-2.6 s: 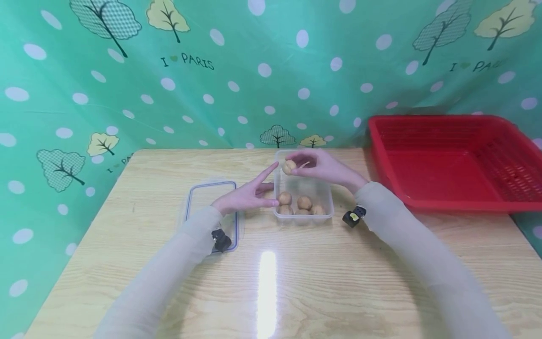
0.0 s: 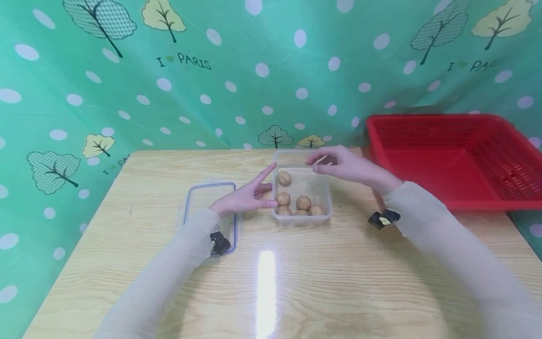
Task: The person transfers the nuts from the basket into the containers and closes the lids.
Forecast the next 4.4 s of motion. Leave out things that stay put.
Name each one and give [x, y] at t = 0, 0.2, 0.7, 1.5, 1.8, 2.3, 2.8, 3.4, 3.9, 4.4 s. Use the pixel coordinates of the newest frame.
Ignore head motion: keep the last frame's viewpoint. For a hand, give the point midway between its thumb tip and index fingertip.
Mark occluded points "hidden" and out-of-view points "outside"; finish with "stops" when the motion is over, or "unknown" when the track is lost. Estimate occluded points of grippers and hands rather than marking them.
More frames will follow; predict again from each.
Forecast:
right hand: [308, 167] [317, 170] [337, 169] [387, 153] [397, 157] [398, 174] [400, 188] [400, 196] [399, 195] [400, 189]

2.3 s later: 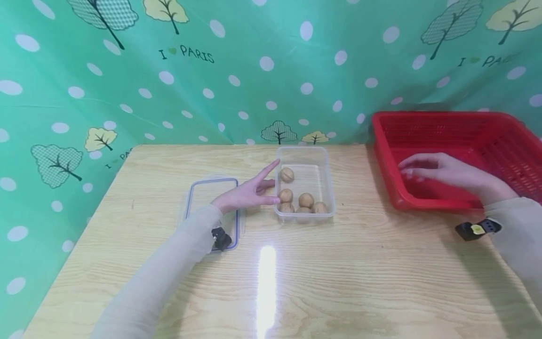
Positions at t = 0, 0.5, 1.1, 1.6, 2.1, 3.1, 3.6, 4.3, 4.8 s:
brown walnut: hidden hidden hidden hidden [409, 186] [409, 167] [401, 165] [371, 166] [346, 177]
right hand: [404, 173] [406, 187] [406, 196] [405, 194] [406, 188] [407, 168] [399, 165] [369, 166] [344, 176]

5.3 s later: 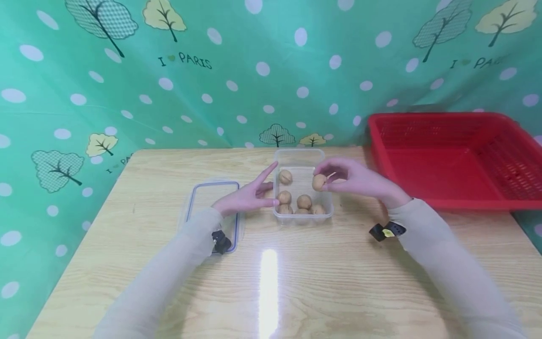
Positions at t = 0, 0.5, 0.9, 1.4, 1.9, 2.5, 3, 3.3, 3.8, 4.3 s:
brown walnut: [320, 183] [304, 180] [297, 184] [296, 190] stops
left hand: [274, 182] [274, 181] [274, 182] [273, 182] [273, 181] [274, 182] [274, 182] [274, 182] [262, 179] [243, 179]
right hand: [317, 181] [300, 180] [293, 184] [292, 189] [292, 185] [294, 180] [299, 173] [297, 175] [285, 183] [271, 185]

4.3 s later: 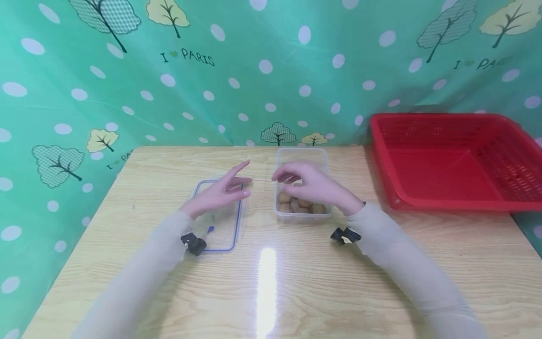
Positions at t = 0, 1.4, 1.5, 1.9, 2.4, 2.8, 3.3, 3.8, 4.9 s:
clear plastic lid with blue seal: [215, 216] [215, 216] [215, 216] [213, 215] [209, 198] [206, 189] [220, 186] [226, 176] [240, 159]
left hand: [245, 177] [178, 190] [176, 193] [177, 202] [175, 191] [174, 182] [185, 179] [190, 168] [202, 165]
right hand: [273, 184] [226, 204] [225, 205] [224, 204] [228, 192] [231, 188] [251, 178] [262, 168] [274, 158]

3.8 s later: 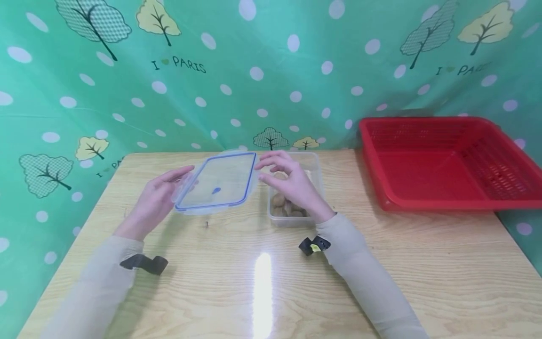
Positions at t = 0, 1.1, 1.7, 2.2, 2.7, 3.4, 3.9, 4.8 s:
clear plastic lid with blue seal: [218, 181] [232, 163] [238, 168] [243, 168] [254, 172] [285, 180] [294, 181] [296, 182]
left hand: [182, 174] [195, 171] [200, 176] [204, 169] [216, 168] [247, 178] [259, 178] [262, 181]
right hand: [254, 172] [266, 163] [270, 159] [273, 164] [283, 166] [311, 170] [321, 173] [324, 176]

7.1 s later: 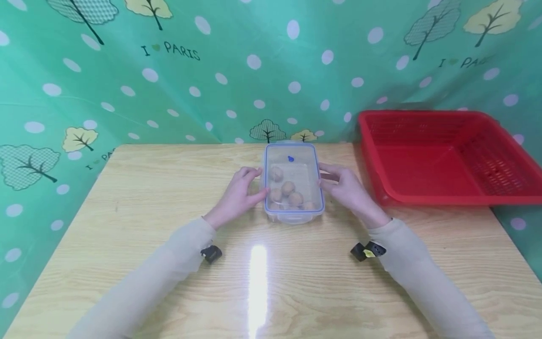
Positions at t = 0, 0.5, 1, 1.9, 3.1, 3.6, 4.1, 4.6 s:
clear plastic lid with blue seal: [293, 178] [292, 178] [292, 177] [284, 180] stops
left hand: [262, 179] [262, 179] [263, 180] [264, 163] [276, 152] stops
right hand: [316, 172] [315, 172] [315, 172] [309, 175] [283, 152] [279, 150] stops

